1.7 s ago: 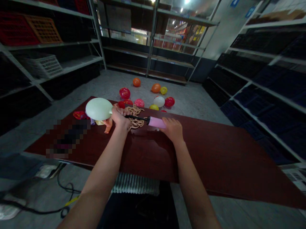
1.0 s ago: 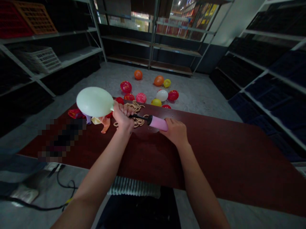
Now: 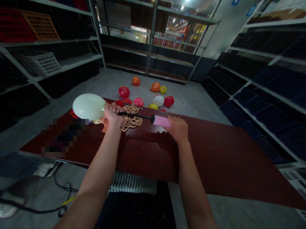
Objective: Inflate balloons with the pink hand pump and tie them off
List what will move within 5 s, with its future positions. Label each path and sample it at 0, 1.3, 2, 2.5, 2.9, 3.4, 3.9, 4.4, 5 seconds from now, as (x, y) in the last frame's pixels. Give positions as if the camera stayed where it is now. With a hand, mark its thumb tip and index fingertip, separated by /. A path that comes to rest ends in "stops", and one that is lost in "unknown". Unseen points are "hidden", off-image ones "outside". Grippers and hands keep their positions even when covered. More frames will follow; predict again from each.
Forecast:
pale green balloon: (89, 107) (93, 107) (103, 99) (101, 105) (91, 107) (96, 101) (101, 106) (89, 106) (103, 98)
pink hand pump: (159, 120) (157, 121) (150, 123) (149, 121) (162, 120) (155, 123) (147, 122) (163, 120) (150, 124)
left hand: (109, 100)/(110, 110) (115, 103)/(115, 110) (123, 100)/(127, 113) (122, 102)/(124, 112) (114, 102)/(115, 110) (119, 99)/(122, 113) (122, 103)/(124, 113) (114, 102)/(114, 111) (126, 101)/(128, 115)
right hand: (165, 125)/(167, 118) (163, 125)/(166, 120) (154, 130)/(159, 126) (153, 125)/(157, 121) (167, 123)/(170, 119) (159, 129)/(162, 125) (153, 127)/(157, 123) (168, 124)/(171, 119) (154, 131)/(158, 126)

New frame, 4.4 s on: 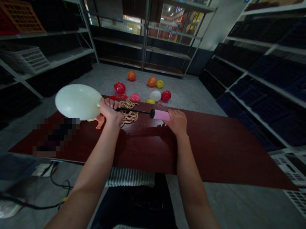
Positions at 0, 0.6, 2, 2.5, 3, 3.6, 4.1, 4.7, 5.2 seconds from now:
pale green balloon: (79, 102) (93, 93) (86, 96) (88, 98) (77, 103) (86, 95) (86, 101) (76, 101) (96, 97)
pink hand pump: (159, 114) (146, 119) (148, 118) (144, 116) (159, 115) (146, 118) (144, 116) (160, 115) (145, 119)
left hand: (106, 97)/(107, 106) (119, 96)/(122, 110) (117, 96)/(121, 110) (116, 96)/(119, 108) (107, 98)/(109, 107) (115, 95)/(120, 110) (114, 97)/(117, 108) (107, 97)/(108, 107) (118, 96)/(123, 110)
right hand: (164, 118)/(167, 113) (150, 125)/(154, 121) (153, 124)/(157, 120) (149, 121)/(153, 116) (165, 118)/(168, 114) (151, 124)/(155, 121) (149, 120)/(153, 115) (165, 118)/(168, 114) (150, 125)/(154, 121)

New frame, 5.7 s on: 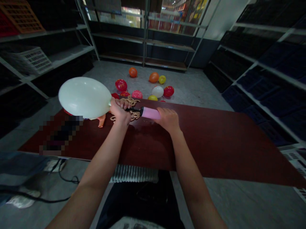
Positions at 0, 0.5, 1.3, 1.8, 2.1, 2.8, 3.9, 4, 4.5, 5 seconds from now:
pale green balloon: (85, 98) (73, 101) (88, 95) (71, 100) (64, 98) (85, 91) (72, 98) (74, 96) (85, 97) (75, 99)
pink hand pump: (149, 113) (162, 111) (146, 114) (159, 111) (162, 111) (147, 115) (160, 111) (157, 112) (146, 113) (161, 111)
left hand: (113, 93)/(118, 105) (105, 92)/(109, 105) (116, 92)/(122, 106) (107, 92)/(110, 104) (103, 91)/(108, 105) (116, 91)/(123, 107) (105, 89)/(109, 105) (107, 89)/(112, 105) (116, 94)/(121, 106) (108, 93)/(113, 105)
right hand: (153, 116)/(157, 112) (168, 114)/(171, 109) (152, 118)/(155, 113) (166, 113)/(169, 108) (169, 114)/(171, 109) (152, 120)/(155, 117) (166, 114)/(168, 110) (163, 115)/(165, 111) (153, 117)/(155, 113) (166, 114)/(169, 109)

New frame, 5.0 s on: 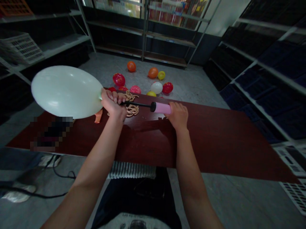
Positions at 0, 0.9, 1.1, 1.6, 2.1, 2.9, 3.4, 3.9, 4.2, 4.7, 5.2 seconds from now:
pale green balloon: (67, 92) (80, 86) (77, 88) (68, 92) (77, 85) (72, 90) (68, 90) (78, 87) (69, 89) (63, 91) (79, 86)
pink hand pump: (160, 107) (147, 111) (147, 109) (163, 107) (150, 111) (157, 109) (159, 109) (145, 110) (151, 109) (156, 110) (146, 111)
left hand: (104, 86)/(110, 99) (115, 86)/(122, 103) (111, 85)/(120, 102) (111, 89)/(114, 101) (114, 85)/(120, 102) (112, 87)/(115, 101) (107, 85)/(113, 101) (115, 88)/(120, 103) (112, 88)/(115, 101) (109, 88)/(113, 100) (116, 87)/(122, 103)
right hand: (166, 110)/(168, 106) (153, 115)/(154, 111) (153, 112)/(154, 107) (170, 109)/(171, 103) (155, 115)/(157, 112) (162, 113)/(165, 107) (164, 113)/(166, 109) (151, 115)/(154, 111) (157, 112)/(159, 107) (161, 115)/(163, 111) (152, 116)/(154, 112)

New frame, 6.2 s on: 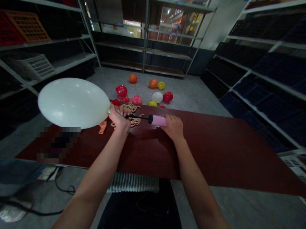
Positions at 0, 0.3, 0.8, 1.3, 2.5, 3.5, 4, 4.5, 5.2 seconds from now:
pale green balloon: (74, 103) (89, 98) (79, 102) (80, 101) (72, 104) (73, 103) (68, 104) (89, 97) outside
pink hand pump: (157, 120) (148, 123) (151, 119) (152, 122) (160, 120) (158, 119) (162, 119) (148, 122) (152, 118)
left hand: (114, 101)/(117, 113) (121, 101)/(125, 115) (113, 99)/(119, 113) (119, 103)/(122, 114) (114, 102)/(117, 113) (115, 101)/(118, 112) (111, 99)/(115, 112) (122, 102)/(126, 115) (105, 72)/(109, 89)
right hand: (162, 124)/(164, 120) (153, 128)/(156, 124) (157, 122)/(159, 119) (158, 126)/(160, 122) (165, 123)/(167, 119) (164, 121)/(166, 116) (167, 122)/(169, 117) (154, 126)/(156, 123) (150, 124)/(154, 119)

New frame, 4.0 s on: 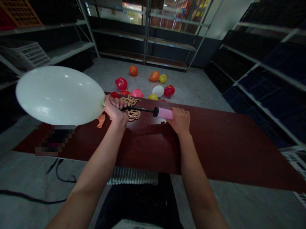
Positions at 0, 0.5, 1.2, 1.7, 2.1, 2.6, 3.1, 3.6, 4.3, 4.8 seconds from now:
pale green balloon: (60, 95) (84, 89) outside outside outside (78, 9) outside (171, 3) (28, 15) outside
pink hand pump: (163, 113) (149, 116) (152, 112) (163, 110) (165, 109) (156, 111) (160, 111) (167, 107) (153, 111) (163, 111)
left hand: (109, 91)/(114, 105) (121, 94)/(125, 109) (100, 58)/(105, 78) (138, 25)/(142, 46) (166, 70)/(164, 81) (134, 57)/(134, 69) (128, 10)/(128, 35) (174, 68)/(173, 78) (117, 62)/(118, 75) (137, 13)/(138, 41)
right hand: (168, 116)/(170, 111) (155, 121)/(157, 117) (150, 119)/(155, 113) (156, 116)/(161, 114) (158, 114)/(164, 113) (154, 117)/(159, 114) (153, 117)/(159, 113) (159, 112)/(165, 111) (152, 117)/(158, 114) (155, 116)/(161, 113)

